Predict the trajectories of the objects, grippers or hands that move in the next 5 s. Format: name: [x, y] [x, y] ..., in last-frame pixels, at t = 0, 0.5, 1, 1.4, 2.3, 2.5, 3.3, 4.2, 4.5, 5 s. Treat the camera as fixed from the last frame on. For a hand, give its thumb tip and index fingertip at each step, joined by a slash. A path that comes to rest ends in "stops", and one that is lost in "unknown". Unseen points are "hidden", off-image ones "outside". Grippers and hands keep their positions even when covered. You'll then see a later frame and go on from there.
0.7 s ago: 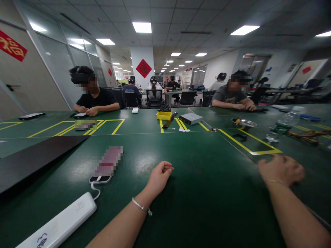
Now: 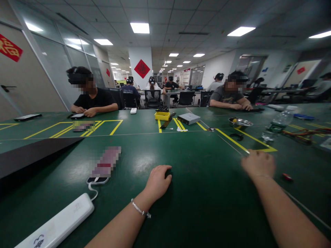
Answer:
small black and silver connector: [285, 176] hidden hidden hidden [172, 167] [172, 167] [170, 166] [169, 167] [169, 168] [169, 170]
small orange plastic cap: [290, 179] [290, 179] [290, 179] [290, 179] [194, 170] [178, 169] [177, 169] [172, 162] stops
left hand: [170, 175]/[173, 168] [171, 175]/[173, 170] [173, 175]/[174, 168] [173, 175]/[175, 171] [171, 170]/[171, 167] [172, 170]/[174, 167] [170, 168]/[171, 166] [170, 168]/[169, 167] [168, 167]/[167, 167] [171, 174]/[170, 173]

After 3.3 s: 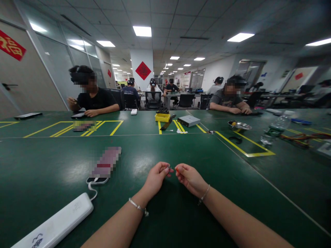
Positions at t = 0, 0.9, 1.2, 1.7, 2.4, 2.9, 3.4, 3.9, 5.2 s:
small black and silver connector: [170, 167] [169, 168] [169, 169] [169, 171] [224, 173] [269, 175] [269, 175] hidden [159, 183]
small orange plastic cap: [176, 169] [171, 163] [171, 163] [170, 163] [265, 171] [272, 176] [272, 176] hidden hidden
left hand: [169, 169]/[170, 167] [169, 169]/[169, 168] [167, 168]/[166, 168] [171, 176]/[169, 174] [171, 193]/[174, 182] [168, 197]/[172, 180] [168, 201]/[172, 181] [168, 201]/[173, 184] [161, 181]/[161, 176]
right hand: [177, 168]/[176, 169] [173, 166]/[168, 163] [171, 169]/[166, 163] [172, 172]/[170, 167] [260, 172]/[260, 170] [211, 168]/[210, 161] [225, 163]/[229, 160] [257, 171]/[260, 176] [246, 170]/[245, 168]

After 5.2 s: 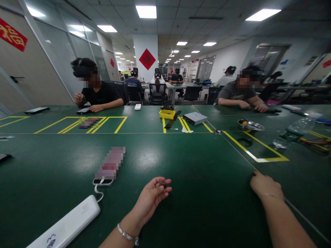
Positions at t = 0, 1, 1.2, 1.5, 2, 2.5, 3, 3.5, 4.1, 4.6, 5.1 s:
small black and silver connector: [162, 184] [169, 187] [169, 187] [170, 187] [168, 188] [170, 188] hidden hidden [289, 189] hidden hidden
small orange plastic cap: hidden [176, 186] [176, 185] [176, 183] [171, 185] [171, 185] [254, 168] [268, 177] [293, 192] hidden hidden
left hand: [165, 186]/[164, 180] [168, 187]/[170, 186] [169, 187]/[170, 187] [170, 192]/[169, 189] [170, 191]/[170, 189] [174, 192]/[171, 192] [171, 192]/[172, 188] [168, 191]/[170, 188] [170, 200]/[173, 183] [171, 201]/[175, 188] [171, 198]/[174, 187]
right hand: [253, 175]/[252, 172] [177, 183]/[174, 183] [178, 185]/[175, 181] [177, 183]/[174, 181] [174, 190]/[169, 181] [172, 190]/[167, 183] [251, 168]/[249, 165] [253, 167]/[246, 162] [194, 179]/[190, 171] [279, 188]/[280, 184] [264, 175]/[260, 173]

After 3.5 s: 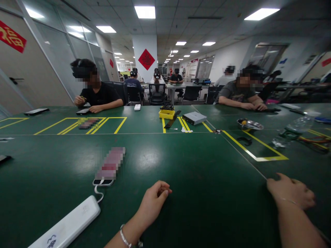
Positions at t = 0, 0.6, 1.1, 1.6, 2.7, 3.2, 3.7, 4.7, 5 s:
small black and silver connector: hidden [288, 188] hidden hidden [159, 182] [164, 184] [167, 186] [165, 187] [168, 186]
small orange plastic cap: [268, 176] [292, 190] hidden hidden hidden [186, 171] [174, 183] [169, 185] [169, 183]
left hand: [168, 191]/[170, 188] [170, 200]/[173, 183] [171, 201]/[175, 188] [170, 197]/[174, 187] [158, 177]/[165, 177] [166, 186]/[166, 181] [166, 189]/[166, 184] [166, 191]/[165, 185] [169, 188]/[168, 188]
right hand: [252, 166]/[246, 161] [194, 178]/[190, 171] [279, 187]/[280, 183] [263, 174]/[259, 173] [270, 181]/[267, 184] [187, 172]/[185, 171] [175, 189]/[177, 185] [172, 192]/[166, 182] [170, 189]/[167, 180]

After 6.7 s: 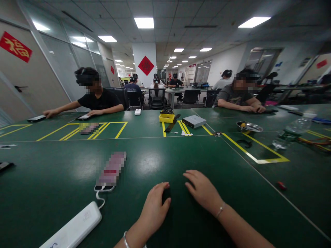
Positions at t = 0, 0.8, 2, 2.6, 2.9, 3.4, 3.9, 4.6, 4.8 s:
small black and silver connector: [279, 185] hidden [163, 189] [167, 190] [168, 189] [167, 189] [165, 189] [166, 193] [166, 193]
small orange plastic cap: [282, 187] hidden hidden [173, 182] [177, 183] [173, 188] [172, 187] [169, 189] [169, 189]
left hand: [168, 200]/[170, 185] [169, 198]/[173, 190] [161, 188]/[163, 179] [171, 194]/[168, 185] [169, 192]/[169, 185] [165, 186]/[167, 186] [168, 193]/[164, 189] [168, 196]/[165, 192] [168, 195]/[165, 192]
right hand: [189, 184]/[185, 175] [264, 177]/[264, 174] [263, 177]/[261, 180] [175, 183]/[175, 179] [178, 180]/[176, 181] [174, 187]/[172, 184] [175, 186]/[172, 185] [175, 188]/[166, 186] [174, 192]/[166, 186]

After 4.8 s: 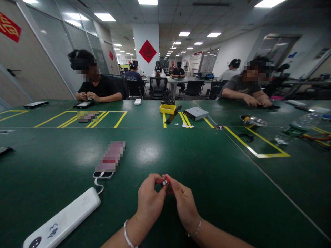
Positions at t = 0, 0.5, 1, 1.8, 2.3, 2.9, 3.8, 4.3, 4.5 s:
small black and silver connector: [164, 183] [165, 179] [214, 153] [278, 178] [278, 178] [243, 173] [194, 166] [163, 179] [163, 178]
small orange plastic cap: [168, 179] [168, 177] [217, 154] [282, 181] [282, 181] [282, 181] [282, 181] [282, 181] hidden
left hand: [166, 184]/[163, 182] [166, 180]/[164, 177] [163, 183]/[162, 165] [162, 185]/[164, 169] [165, 187]/[167, 174] [164, 187]/[167, 175] [171, 187]/[171, 176] [163, 181]/[165, 179] [164, 180]/[164, 180]
right hand: [172, 182]/[165, 176] [169, 179]/[165, 173] [219, 151]/[219, 150] [228, 157]/[230, 149] [191, 167]/[187, 160] [270, 177]/[275, 176] [195, 163]/[194, 165] [222, 160]/[224, 151] [262, 171]/[267, 165]

